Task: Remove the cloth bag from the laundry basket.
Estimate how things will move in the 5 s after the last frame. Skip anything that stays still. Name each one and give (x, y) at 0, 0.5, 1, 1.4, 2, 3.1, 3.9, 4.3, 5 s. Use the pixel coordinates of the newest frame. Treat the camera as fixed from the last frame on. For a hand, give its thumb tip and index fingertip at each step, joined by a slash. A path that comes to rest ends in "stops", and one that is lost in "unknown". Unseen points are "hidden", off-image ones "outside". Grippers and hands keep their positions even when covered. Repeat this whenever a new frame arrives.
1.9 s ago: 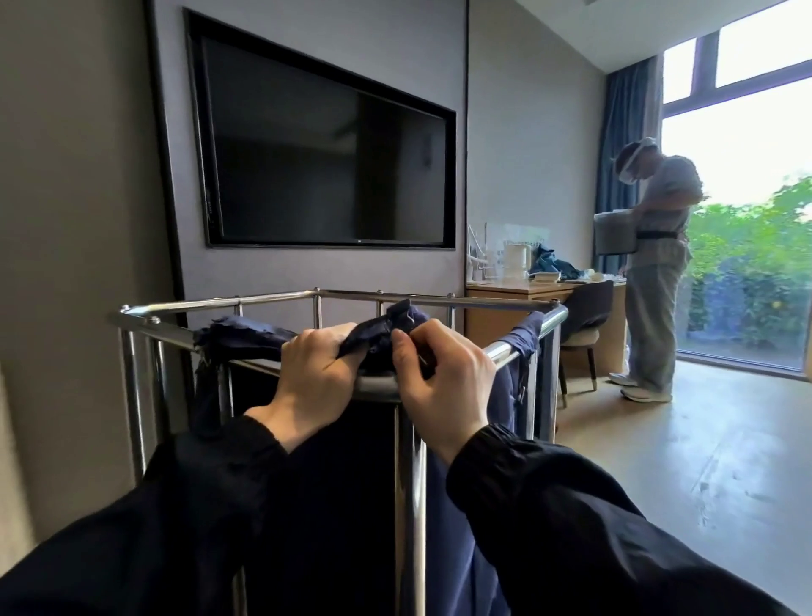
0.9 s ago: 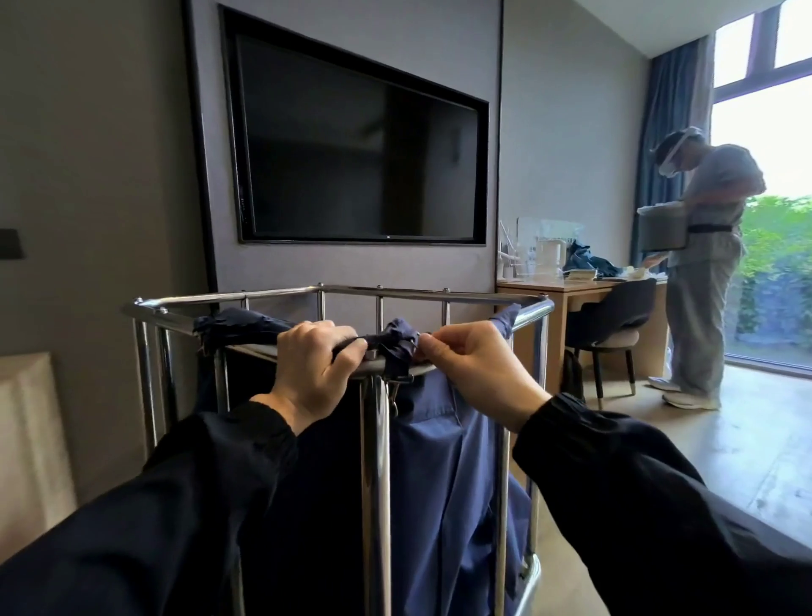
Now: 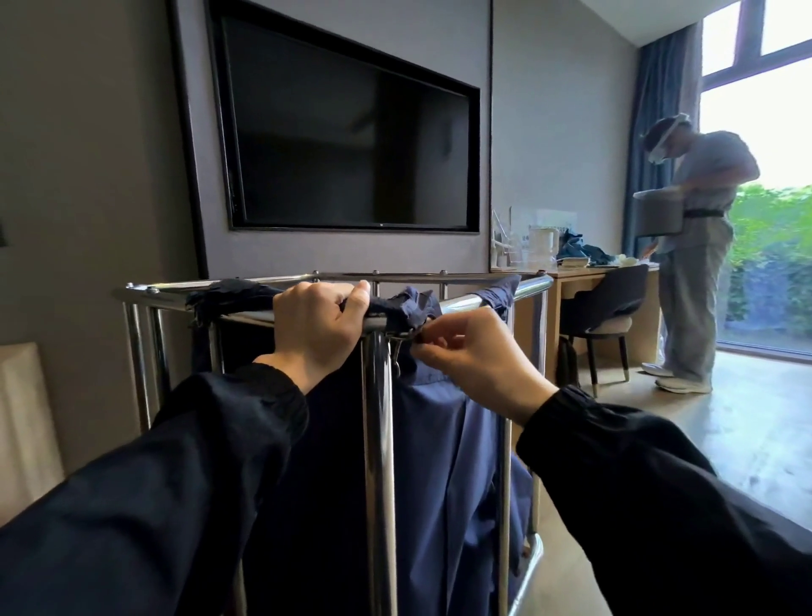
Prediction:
navy cloth laundry bag: (406, 451) (424, 458) (442, 466) (443, 468) (448, 460) (453, 454) (457, 456) (465, 440) (441, 448)
left hand: (362, 277)/(336, 324) (384, 280)/(353, 330) (397, 276)/(369, 330) (398, 276)/(374, 332) (396, 277)/(379, 333) (403, 280)/(380, 334) (451, 296)/(385, 338) (422, 255)/(393, 314) (399, 263)/(380, 312)
right hand: (410, 348)/(409, 348) (424, 347)/(428, 365) (442, 370)/(449, 373) (449, 370)/(449, 374) (505, 332)/(448, 335) (468, 347)/(465, 352) (494, 309)/(489, 308) (491, 236)/(479, 259) (444, 294)/(440, 294)

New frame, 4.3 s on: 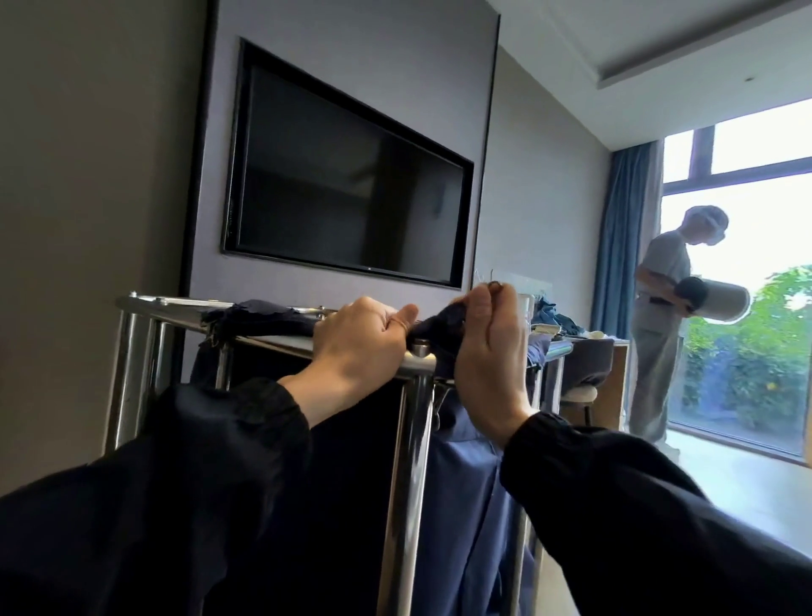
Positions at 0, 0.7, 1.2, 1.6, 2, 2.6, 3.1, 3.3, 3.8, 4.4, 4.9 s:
navy cloth laundry bag: (438, 476) (414, 480) (422, 492) (421, 494) (419, 491) (419, 488) (422, 483) (422, 484) (422, 474) (422, 482) (425, 485)
left hand: (415, 295)/(382, 346) (395, 298)/(371, 341) (405, 309)/(384, 344) stops
right hand: (479, 286)/(467, 305) (433, 331)/(430, 331) (463, 408)/(437, 398) (456, 374)/(457, 382) (445, 383)/(457, 405) (448, 378)/(451, 388) (461, 335)/(445, 334) (439, 355)/(433, 349) (463, 388)/(444, 379) (449, 374)/(454, 350) (451, 393)/(452, 389)

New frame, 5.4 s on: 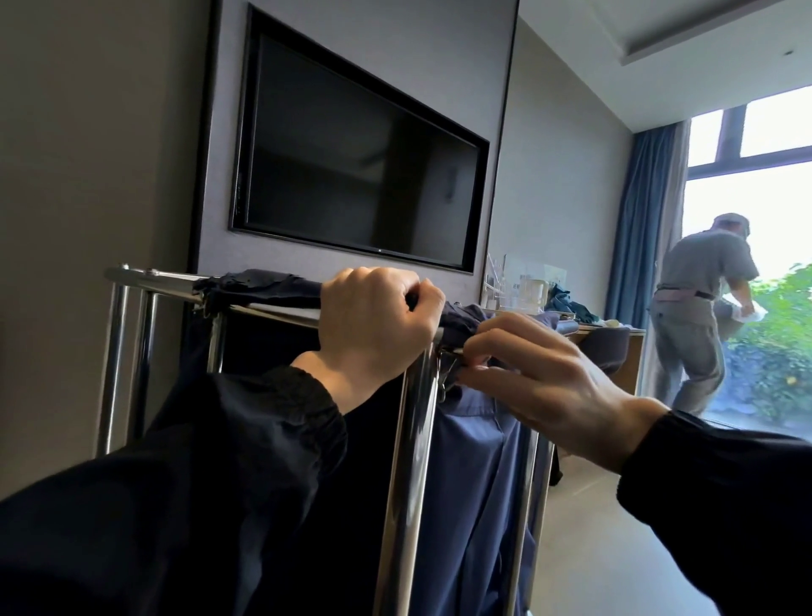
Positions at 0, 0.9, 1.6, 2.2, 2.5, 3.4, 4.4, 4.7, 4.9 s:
navy cloth laundry bag: (438, 464) (432, 459) (428, 464) (430, 460) (429, 467) (435, 443) (429, 469) stops
left hand: (426, 279)/(398, 321) (427, 280)/(398, 323) (426, 279)/(396, 323) (424, 280)/(397, 325) (422, 279)/(394, 323) (372, 224)/(380, 258) (445, 296)/(413, 311) stops
right hand: (465, 354)/(465, 356) (467, 353)/(458, 336) (470, 359)/(463, 361) (470, 360)/(467, 357) (475, 361)/(468, 356) (450, 289)/(462, 286) (491, 378)/(488, 377) (463, 366)/(459, 369) (460, 366)/(462, 376)

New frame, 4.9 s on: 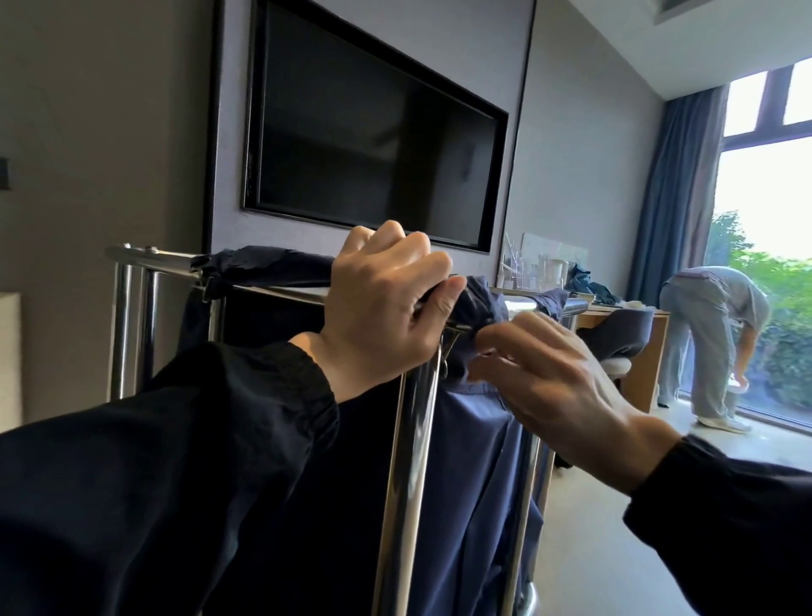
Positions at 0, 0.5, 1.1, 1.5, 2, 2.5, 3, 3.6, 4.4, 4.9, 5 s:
left hand: (456, 264)/(426, 285) (454, 261)/(423, 285) (454, 260)/(423, 286) (453, 260)/(424, 286) (453, 260)/(427, 286) (455, 256)/(425, 285) (454, 256)/(429, 286) (450, 254)/(427, 284) (448, 252)/(422, 285) stops
right hand: (475, 345)/(477, 356) (486, 338)/(476, 336) (481, 336)/(474, 335) (478, 343)/(475, 338) (483, 332)/(476, 345) (478, 341)/(469, 345) (471, 342)/(467, 345) (469, 374)/(463, 371) (502, 342)/(465, 344) (499, 336)/(477, 340) (503, 319)/(476, 330)

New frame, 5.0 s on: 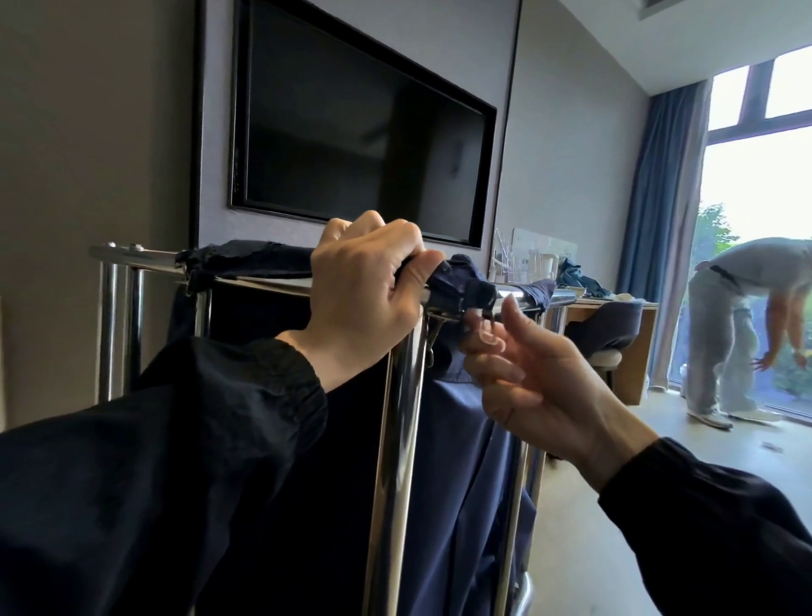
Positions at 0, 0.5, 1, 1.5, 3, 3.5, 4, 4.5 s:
navy cloth laundry bag: (425, 451) (429, 428) (412, 442) (404, 444) (404, 440) (402, 444) (398, 451) (402, 444)
left hand: (433, 237)/(409, 271) (439, 209)/(431, 242) (424, 228)/(401, 265) (427, 237)/(402, 267) (424, 237)/(397, 272) (420, 234)/(393, 272) (422, 241)/(392, 266) (430, 261)/(408, 276)
right hand: (493, 305)/(466, 318) (462, 302)/(441, 311) (429, 333)/(442, 349) (424, 339)/(443, 354) (436, 336)/(443, 349) (440, 333)/(449, 342) (433, 333)/(438, 361) (426, 259)/(417, 284)

